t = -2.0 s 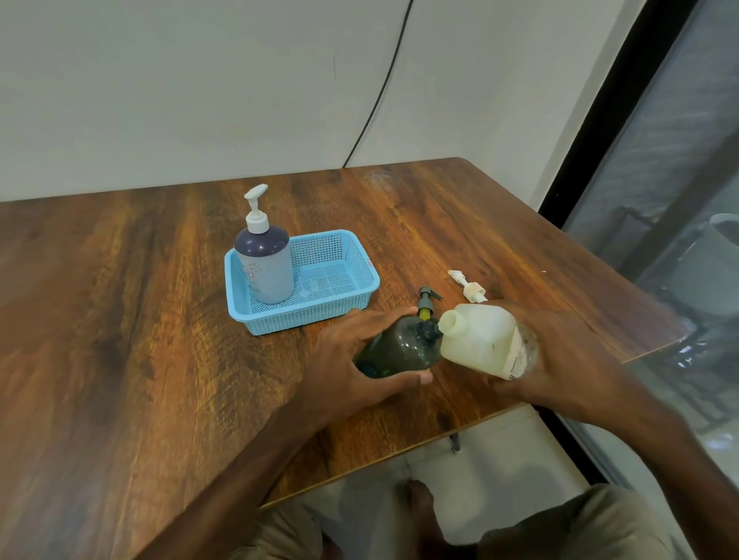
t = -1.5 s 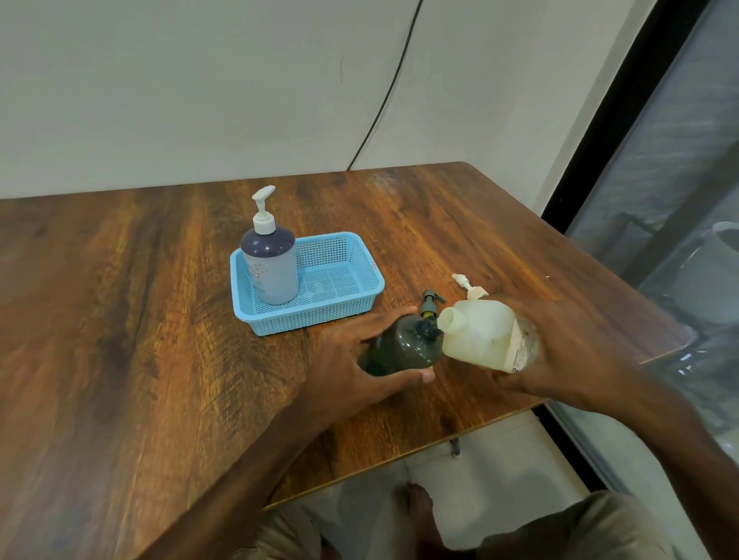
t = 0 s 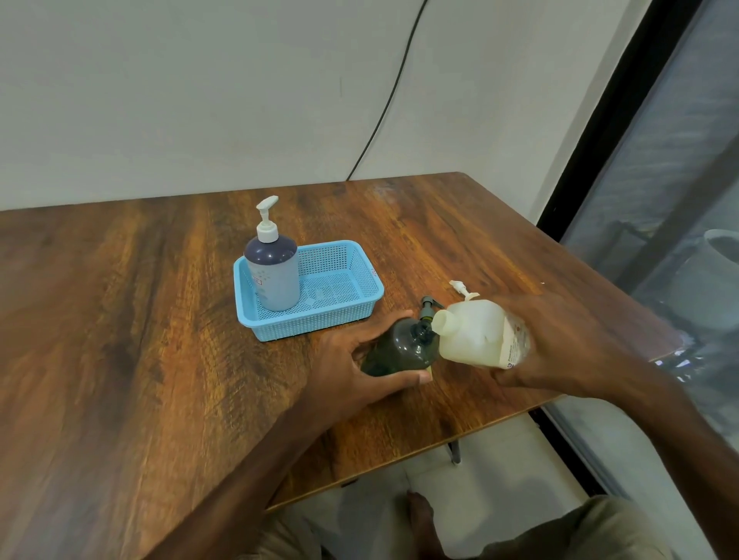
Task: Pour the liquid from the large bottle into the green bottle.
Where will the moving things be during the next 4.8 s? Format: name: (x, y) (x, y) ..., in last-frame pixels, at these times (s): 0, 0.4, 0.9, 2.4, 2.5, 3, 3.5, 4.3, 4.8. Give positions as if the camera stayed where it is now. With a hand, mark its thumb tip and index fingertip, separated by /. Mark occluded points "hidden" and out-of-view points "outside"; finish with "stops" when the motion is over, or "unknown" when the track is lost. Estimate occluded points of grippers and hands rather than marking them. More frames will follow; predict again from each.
right hand: (488, 379)/(472, 314) (493, 380)/(476, 309) (489, 370)/(472, 299) (491, 369)/(464, 296) stops

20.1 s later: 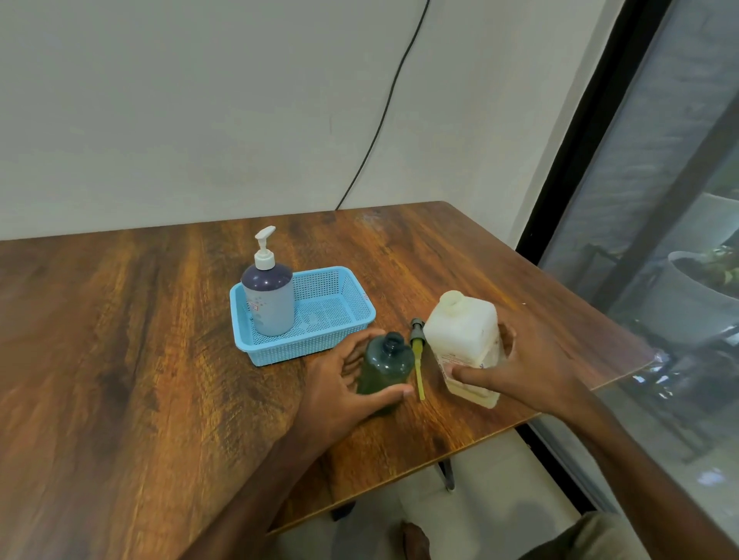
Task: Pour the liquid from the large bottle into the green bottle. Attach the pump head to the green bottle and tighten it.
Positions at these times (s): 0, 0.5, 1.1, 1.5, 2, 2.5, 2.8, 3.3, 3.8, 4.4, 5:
large translucent white bottle: (465, 346) (478, 345) (476, 333) (488, 333) stops
dark green bottle: (386, 366) (384, 367) (382, 361) (374, 359) (363, 357) (362, 357) (362, 358) (364, 359) (366, 361) (385, 369) (392, 371)
green pump head with yellow tube: (417, 336) (417, 336) (417, 336) (417, 336) (406, 342) (396, 348) (406, 297) (392, 236) (375, 308) (393, 330) (391, 330)
left hand: (408, 390)/(381, 330) (406, 391)/(378, 333) (406, 382)/(374, 323) (399, 375)/(365, 320) (387, 374)/(351, 320) (386, 372)/(351, 321) (386, 372)/(352, 321) (387, 370)/(354, 320) (389, 372)/(355, 321) (405, 382)/(379, 327) (377, 342)/(358, 303)
right hand: (454, 375)/(463, 308) (455, 362)/(485, 319) (453, 348)/(492, 303) (478, 319)/(495, 300) (399, 341)/(402, 336) (398, 354)/(396, 341) (400, 307)/(411, 273) (387, 249)/(396, 213) (371, 323)/(371, 286) (381, 346)/(396, 310) (371, 377)/(395, 324)

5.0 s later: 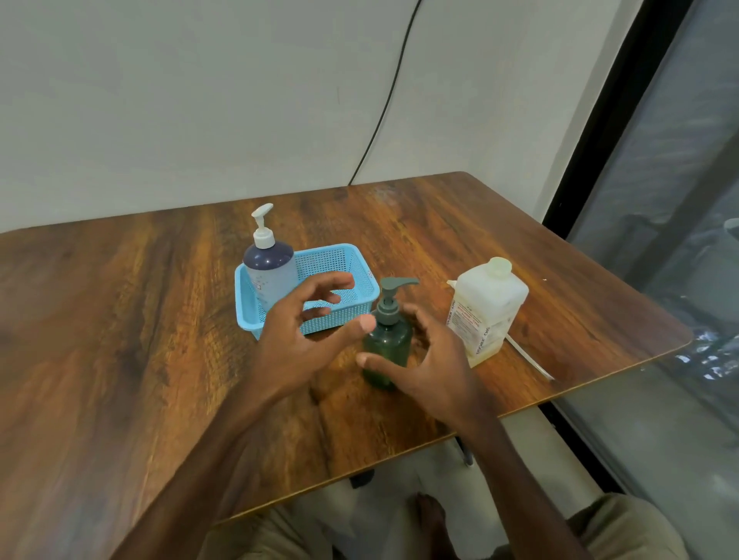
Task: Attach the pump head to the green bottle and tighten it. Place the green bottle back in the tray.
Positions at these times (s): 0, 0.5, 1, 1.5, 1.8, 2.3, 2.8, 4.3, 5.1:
dark green bottle: (387, 350) (390, 348) (393, 348) (390, 348) (390, 347) (389, 346) (391, 346) (331, 269) (328, 274)
green pump head with yellow tube: (388, 308) (392, 304) (392, 308) (392, 307) (391, 306) (390, 303) (391, 305) (329, 229) (327, 237)
left hand: (367, 320)/(351, 282) (401, 321)/(394, 294) (423, 315)/(416, 279) (384, 320)/(380, 294) (416, 315)/(397, 277) (398, 311)/(390, 291) (406, 313)/(388, 289) (299, 307)/(297, 301) (295, 267)/(255, 236)
right hand: (364, 355)/(392, 302) (375, 354)/(393, 299) (379, 354)/(389, 312) (373, 357)/(394, 297) (377, 356)/(389, 311) (376, 357)/(394, 301) (376, 356)/(391, 302) (306, 268)/(334, 236) (352, 274)/(381, 240)

